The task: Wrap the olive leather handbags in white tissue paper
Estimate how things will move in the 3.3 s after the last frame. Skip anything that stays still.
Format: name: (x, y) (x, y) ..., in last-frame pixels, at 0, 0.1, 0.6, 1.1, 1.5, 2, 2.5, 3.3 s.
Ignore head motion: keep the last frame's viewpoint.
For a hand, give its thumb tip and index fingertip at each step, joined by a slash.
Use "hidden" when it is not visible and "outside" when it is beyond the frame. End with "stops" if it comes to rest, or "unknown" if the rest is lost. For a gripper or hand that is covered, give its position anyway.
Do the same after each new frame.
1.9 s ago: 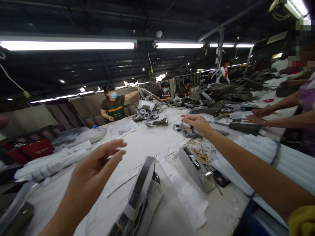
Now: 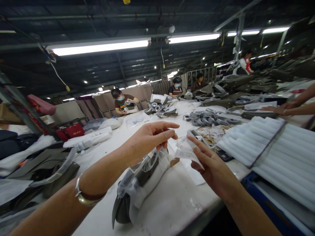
wrapped olive handbag: (140, 184) (140, 184) (140, 184) (140, 184) (137, 178) (135, 178) stops
hang tags on a string: (182, 153) (186, 158) (176, 160) (174, 175) (151, 185) (147, 196) (138, 191) (124, 182)
left hand: (176, 131)/(181, 128) (177, 131)/(181, 129) (165, 122)/(174, 118) (159, 143)/(164, 132) (132, 173)/(135, 170) (127, 171)/(126, 176) (116, 175)/(121, 166) (130, 184)/(133, 187)
right hand: (193, 149)/(188, 139) (196, 150)/(187, 140) (185, 157)/(177, 156) (175, 162)/(169, 161) (145, 179)/(146, 190) (136, 181)/(136, 176) (144, 191)/(138, 182) (135, 174)/(120, 172)

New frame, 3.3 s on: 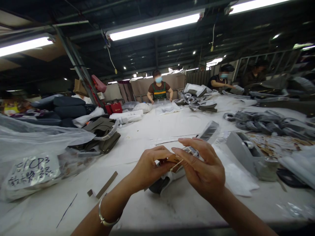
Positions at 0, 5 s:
left hand: (177, 164)/(179, 167) (164, 126)/(164, 122)

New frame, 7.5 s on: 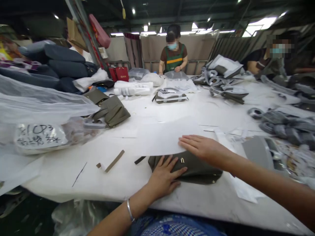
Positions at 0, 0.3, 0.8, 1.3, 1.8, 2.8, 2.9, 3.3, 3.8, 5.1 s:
olive leather handbag with gold clasp: (183, 165) (180, 157) (180, 159) (181, 158) (184, 156) (184, 157) (184, 156) (183, 154) (181, 148) (181, 150)
white tissue paper sheet: (166, 138) (178, 156) (177, 161) (178, 158) (184, 156) (184, 158) (184, 157) (183, 154) (181, 148) (182, 153)
left hand: (181, 185)/(187, 169) (178, 185)/(181, 171) (178, 186)/(179, 171) (176, 189)/(181, 178) (183, 167)/(183, 153) (184, 171)/(184, 158) (184, 173)/(184, 158) (180, 171)/(182, 153) unknown
right hand: (192, 148)/(178, 145) (193, 173)/(197, 172) (186, 172)/(179, 155) (185, 168)/(180, 153) (189, 166)/(184, 151) (191, 166)/(183, 159) (191, 169)/(184, 158) (193, 168)/(183, 152) (192, 154)/(185, 146) (187, 148)/(186, 144)

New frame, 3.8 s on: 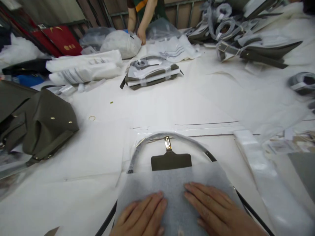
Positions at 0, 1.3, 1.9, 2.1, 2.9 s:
olive leather handbag with gold clasp: (175, 200) (176, 209) outside (184, 235) outside
white tissue paper sheet: (175, 200) (177, 222) outside outside outside
right hand: (200, 218)/(184, 197) (189, 199)/(185, 180) (185, 186)/(184, 173) (170, 160)/(168, 144) outside

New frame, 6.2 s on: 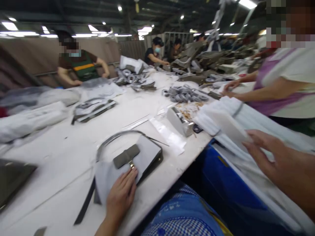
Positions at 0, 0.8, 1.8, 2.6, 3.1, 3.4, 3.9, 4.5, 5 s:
white tissue paper sheet: (123, 170) (123, 170) hidden hidden (118, 171) stops
flat white foam pad: (229, 128) (127, 169) hidden hidden (129, 165) (129, 166) (130, 166) stops
white foam roll: hidden hidden hidden (267, 138) (152, 179) (149, 168) (146, 173) (147, 167) (155, 162)
right hand: (251, 149)/(247, 129) (137, 171)/(124, 171) (171, 147)/(167, 145) (291, 154)/(282, 146) (175, 166)/(169, 165) (149, 170)/(144, 171) (154, 162)/(143, 159) (157, 161)/(149, 160) (163, 162)/(163, 152)

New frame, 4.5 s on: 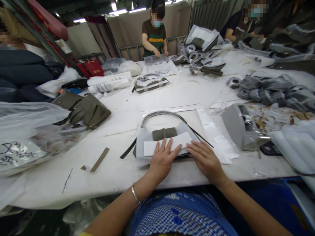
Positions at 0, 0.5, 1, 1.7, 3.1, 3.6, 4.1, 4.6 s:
white tissue paper sheet: (155, 143) (154, 141) (152, 142) (151, 140) (149, 138) (150, 138) (149, 139) (155, 143)
flat white foam pad: (167, 144) (166, 145) (163, 146) (161, 144) (158, 138) (160, 139) (162, 142) (169, 151)
white foam roll: (182, 155) (191, 154) (193, 154) (188, 147) (188, 147) (188, 147) (188, 147) hidden
translucent plastic strip: hidden hidden hidden (211, 126) (198, 179) (192, 181) (187, 183) (187, 187)
left hand: (172, 155)/(180, 146) (170, 154)/(180, 146) (169, 156)/(178, 147) (164, 153)/(175, 143) (163, 150)/(168, 137) (163, 151)/(171, 139) (165, 152)/(175, 142) (174, 162)/(183, 156)
right hand: (193, 155)/(186, 149) (201, 160)/(202, 150) (197, 159)/(197, 151) (214, 146)/(210, 141) (195, 166)/(196, 152) unknown

